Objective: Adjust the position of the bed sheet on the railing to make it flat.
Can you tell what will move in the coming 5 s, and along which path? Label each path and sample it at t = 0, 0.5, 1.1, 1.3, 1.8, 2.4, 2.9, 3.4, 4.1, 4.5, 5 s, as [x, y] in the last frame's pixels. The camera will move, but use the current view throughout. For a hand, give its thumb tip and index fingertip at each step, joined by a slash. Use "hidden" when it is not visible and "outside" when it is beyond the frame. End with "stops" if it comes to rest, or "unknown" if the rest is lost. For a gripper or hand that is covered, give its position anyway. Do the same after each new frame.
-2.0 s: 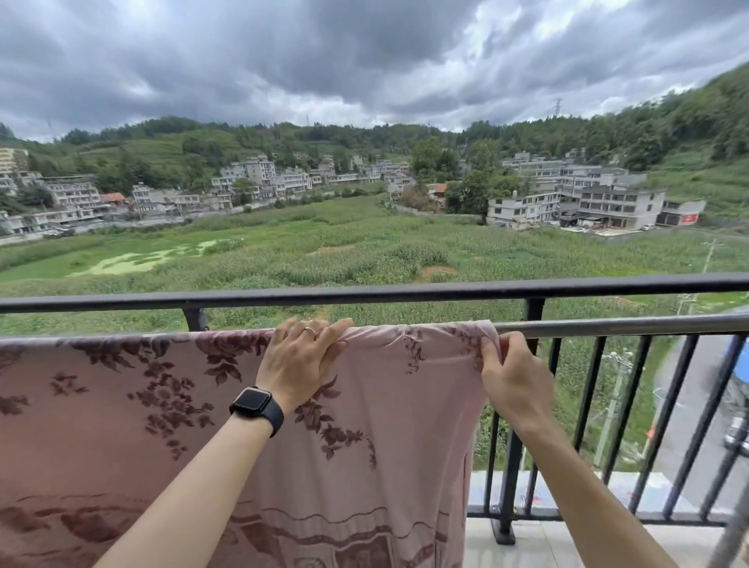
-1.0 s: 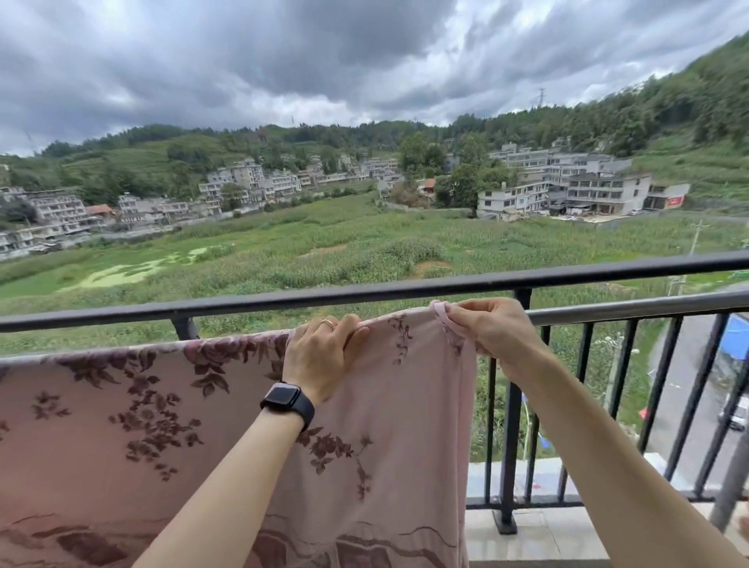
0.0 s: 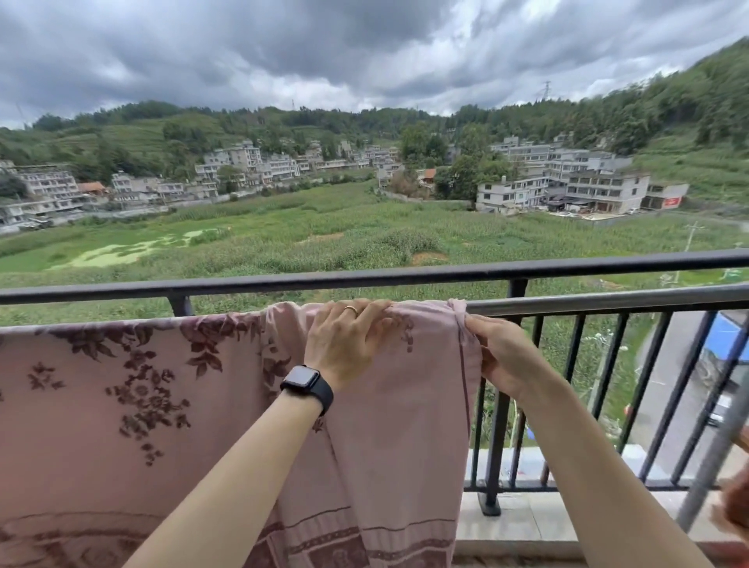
pink floral bed sheet: [246, 427] [275, 425] [251, 421] [256, 440] [220, 478] [173, 425] [153, 436] [241, 416] [323, 418] [360, 440] [434, 474]
left hand: [385, 320]/[384, 305] [329, 320]/[344, 299] [269, 296]/[274, 291] [320, 292]/[313, 282] [309, 298]/[309, 308] [140, 261]/[151, 257] [316, 311]/[263, 313] [252, 299]/[247, 302] [350, 208]/[340, 208] [345, 268]/[336, 268] [487, 304]/[467, 311]
right hand: [458, 315]/[442, 321] [485, 284]/[478, 291] [442, 330]/[439, 328] [415, 317]/[418, 309] [417, 309]/[416, 284] [291, 255]/[281, 258] [319, 286]/[314, 287] [314, 306]/[308, 290] [397, 275]/[374, 252] [430, 268]/[421, 270] [500, 276]/[489, 275]

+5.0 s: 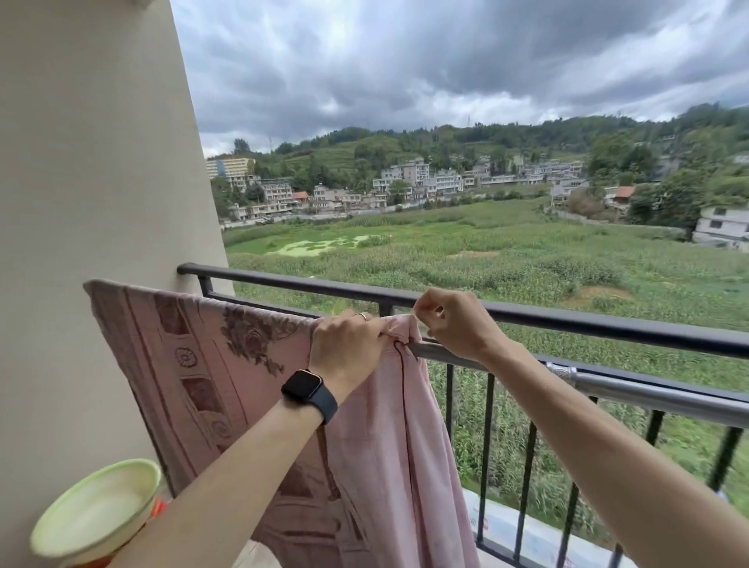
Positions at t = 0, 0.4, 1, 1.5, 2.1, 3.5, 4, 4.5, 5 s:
pink floral bed sheet: [293, 427] [293, 433] [321, 419] [408, 486] [345, 423] [394, 392] [343, 335] [341, 307] [341, 311]
left hand: [388, 329]/[379, 331] [373, 291]/[374, 313] [643, 305]/[626, 323] outside [646, 369]/[635, 379] outside/[728, 354] [593, 318]/[586, 318] [548, 285]/[540, 292] [534, 273]/[528, 274]
right hand: [422, 311]/[416, 308] [407, 335]/[406, 335] [679, 283]/[668, 280] outside [647, 394]/[655, 415] [703, 399]/[700, 406] [615, 355]/[608, 361] [559, 327]/[562, 335] [532, 337]/[531, 342]

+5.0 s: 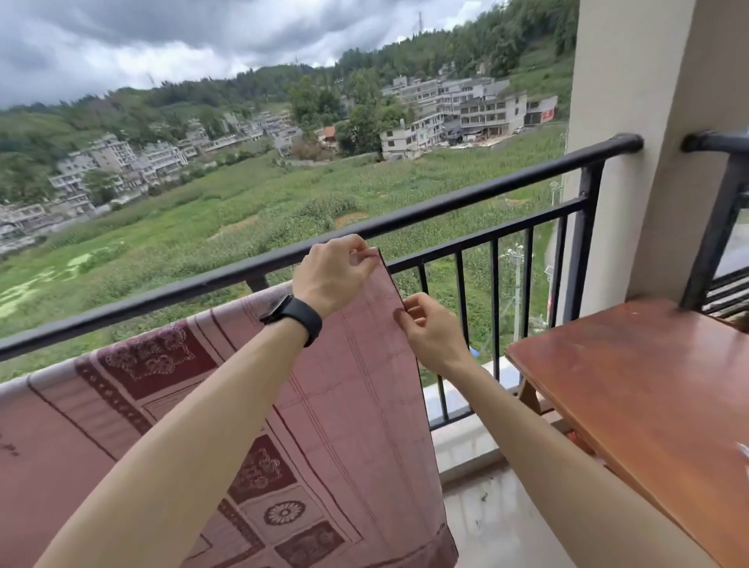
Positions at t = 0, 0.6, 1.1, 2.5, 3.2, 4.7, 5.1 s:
pink floral bed sheet: [187, 410] [170, 376] [155, 349] outside outside outside outside
left hand: [377, 252]/[369, 255] [350, 249]/[347, 250] [333, 239]/[330, 236] outside unknown
right hand: [397, 308]/[398, 312] [375, 331]/[376, 334] [343, 313]/[350, 287] outside outside outside outside

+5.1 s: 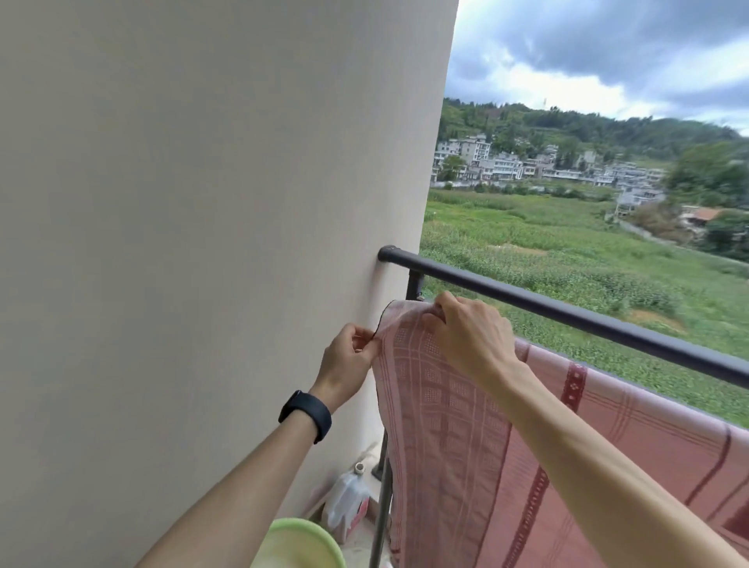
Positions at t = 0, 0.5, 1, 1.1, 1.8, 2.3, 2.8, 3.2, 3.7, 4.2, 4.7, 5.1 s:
pink floral bed sheet: [573, 468] [584, 502] [561, 523] [553, 519] [538, 512] [533, 539] [515, 554] outside outside outside outside outside
left hand: [379, 338]/[376, 341] [394, 377]/[397, 395] [358, 393]/[361, 409] [362, 392]/[363, 404] [368, 362]/[368, 362] [365, 364]/[369, 359] [330, 311]/[335, 320] [323, 311]/[314, 286] [362, 331]/[361, 328] [466, 401]/[471, 363] outside unknown
right hand: [427, 311]/[444, 314] [404, 310]/[419, 297] [392, 304]/[398, 309] [388, 315]/[398, 322] [378, 295]/[394, 309] [369, 321]/[401, 325] [387, 334]/[423, 349] [425, 372]/[474, 383] [495, 407]/[531, 422] [609, 475]/[637, 433] unknown

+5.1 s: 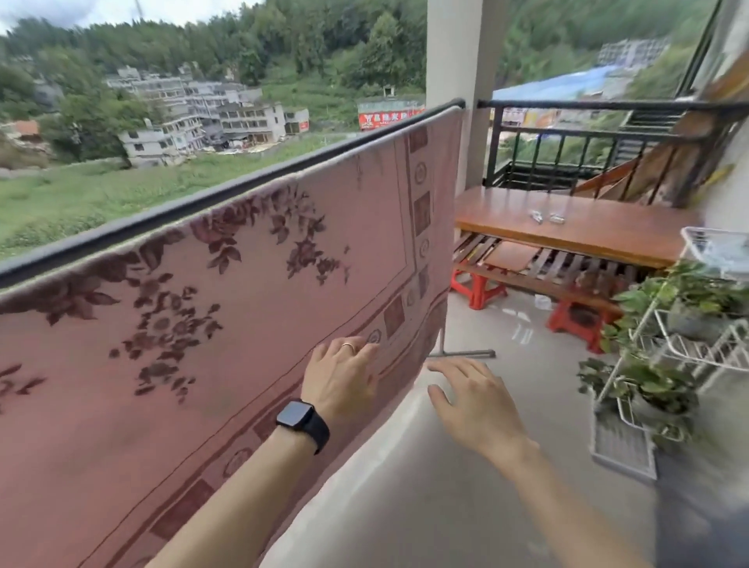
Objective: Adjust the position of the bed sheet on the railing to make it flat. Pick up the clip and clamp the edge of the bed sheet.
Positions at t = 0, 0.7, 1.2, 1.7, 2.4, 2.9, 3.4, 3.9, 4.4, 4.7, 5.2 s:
pink floral bed sheet: [217, 340] [217, 340] [368, 215] [370, 224] [367, 246] [363, 254] [374, 264] [436, 290] stops
left hand: [373, 370]/[382, 341] [486, 199]/[490, 190] [480, 123]/[474, 108] [479, 105]/[466, 109] [472, 113]/[468, 115] [472, 112]/[466, 118] [479, 113]/[472, 116] [502, 180]/[498, 184] [545, 201]/[543, 206] [556, 207]/[545, 211] [538, 214]/[533, 219]
right hand: [434, 387]/[428, 368] [533, 213]/[529, 208] [504, 150]/[501, 148] [476, 133]/[476, 137] [476, 156]/[476, 159] [479, 168]/[481, 174] [483, 168]/[483, 170] [521, 178]/[516, 177] [569, 204]/[565, 205] [562, 203]/[559, 204] [546, 215]/[544, 216]

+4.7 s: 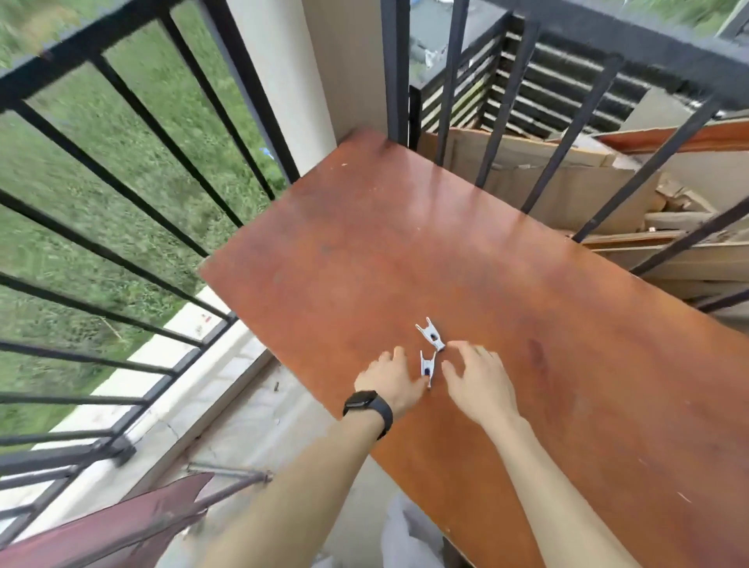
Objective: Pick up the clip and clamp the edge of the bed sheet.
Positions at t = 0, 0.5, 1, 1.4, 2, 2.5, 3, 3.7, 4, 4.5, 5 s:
pale gray plastic clip: [431, 335] [432, 331] [195, 412] outside outside hidden hidden hidden hidden hidden hidden
pale gray plastic clip: [427, 368] [387, 353] [166, 424] outside hidden hidden hidden hidden outside outside [75, 552]
left hand: [427, 376]/[404, 360] [393, 350]/[383, 351] [173, 440]/[177, 405] outside unknown
right hand: [449, 364]/[449, 348] [426, 336]/[430, 325] [213, 421]/[204, 388] outside outside unknown

